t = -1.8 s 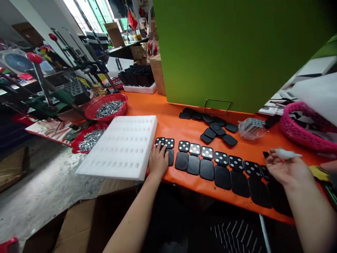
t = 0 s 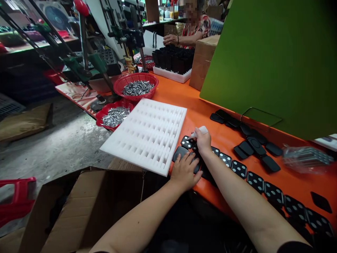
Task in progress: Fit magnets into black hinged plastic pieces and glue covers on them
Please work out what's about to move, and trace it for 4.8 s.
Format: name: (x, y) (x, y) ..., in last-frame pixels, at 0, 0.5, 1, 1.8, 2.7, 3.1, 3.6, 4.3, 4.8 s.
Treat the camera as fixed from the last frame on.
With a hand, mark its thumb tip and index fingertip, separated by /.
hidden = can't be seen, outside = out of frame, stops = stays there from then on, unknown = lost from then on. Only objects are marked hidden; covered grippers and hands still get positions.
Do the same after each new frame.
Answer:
small white glue bottle: (200, 131) (200, 132) (200, 132) (201, 135) (211, 136) (213, 141) (229, 143) (231, 146) (248, 154)
left hand: (202, 173)/(201, 160) (202, 171)/(200, 159) (201, 171)/(201, 159) (202, 171)/(201, 159) (202, 171)/(201, 159) (202, 170)/(201, 158) (202, 170)/(201, 159) (201, 169)/(201, 159) (228, 192)/(227, 172)
right hand: (197, 128)/(195, 132) (197, 128)/(195, 132) (197, 128)/(194, 132) (198, 131)/(196, 135) (208, 133)/(207, 136) (210, 137)/(209, 141) (227, 137)/(224, 142) (227, 142)/(226, 146) (247, 147)/(240, 150)

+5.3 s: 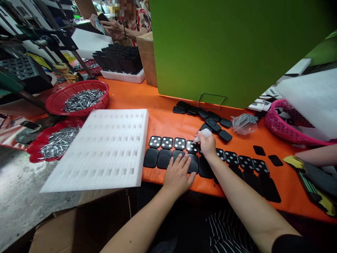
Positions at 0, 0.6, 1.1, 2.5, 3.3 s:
small white glue bottle: (203, 134) (208, 138) (220, 138) (241, 148) (254, 154)
right hand: (200, 132)/(198, 135) (206, 134)/(204, 138) (216, 135)/(214, 139) (238, 144)/(234, 148) (249, 149)/(246, 153)

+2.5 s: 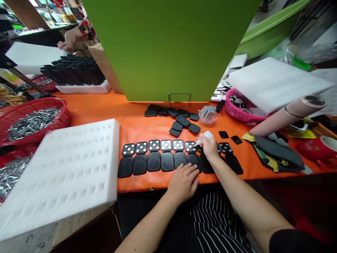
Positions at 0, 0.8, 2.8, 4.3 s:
small white glue bottle: (205, 137) (216, 139) hidden (227, 120)
right hand: (202, 134)/(201, 138) (211, 136)/(210, 140) unknown

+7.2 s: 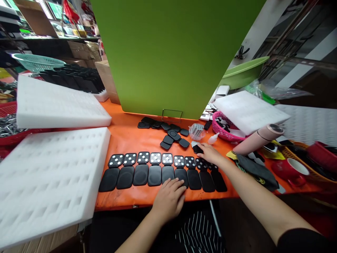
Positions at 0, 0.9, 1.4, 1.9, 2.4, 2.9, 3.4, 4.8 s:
black square cover: hidden (203, 147) (213, 163) stops
left hand: (184, 196)/(188, 188) (227, 200)/(225, 183) unknown
right hand: (198, 154)/(197, 145) (205, 149)/(206, 150) (217, 162)/(221, 166) (215, 162)/(220, 167) (214, 162)/(219, 167) (216, 160)/(218, 164) (212, 167)/(208, 164) (283, 158)/(281, 156)

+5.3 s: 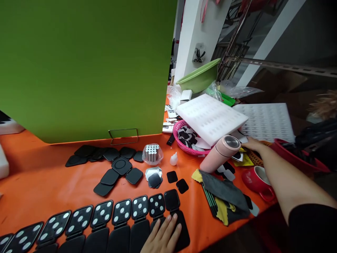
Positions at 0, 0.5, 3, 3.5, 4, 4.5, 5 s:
smartphone: (249, 144) (251, 141) hidden outside hidden hidden hidden
left hand: (178, 248)/(184, 226) outside/(182, 228) outside/(180, 235) outside unknown

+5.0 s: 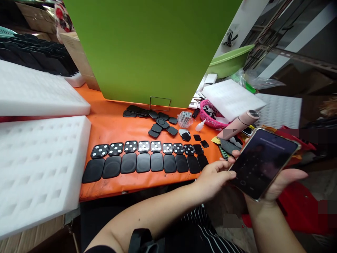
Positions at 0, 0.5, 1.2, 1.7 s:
left hand: (240, 175)/(241, 171) (260, 175)/(240, 158) (259, 173)/(243, 157) (241, 180)/(240, 173)
right hand: (308, 173)/(255, 142) (313, 182)/(255, 147) (313, 184)/(258, 146) (315, 176)/(260, 138)

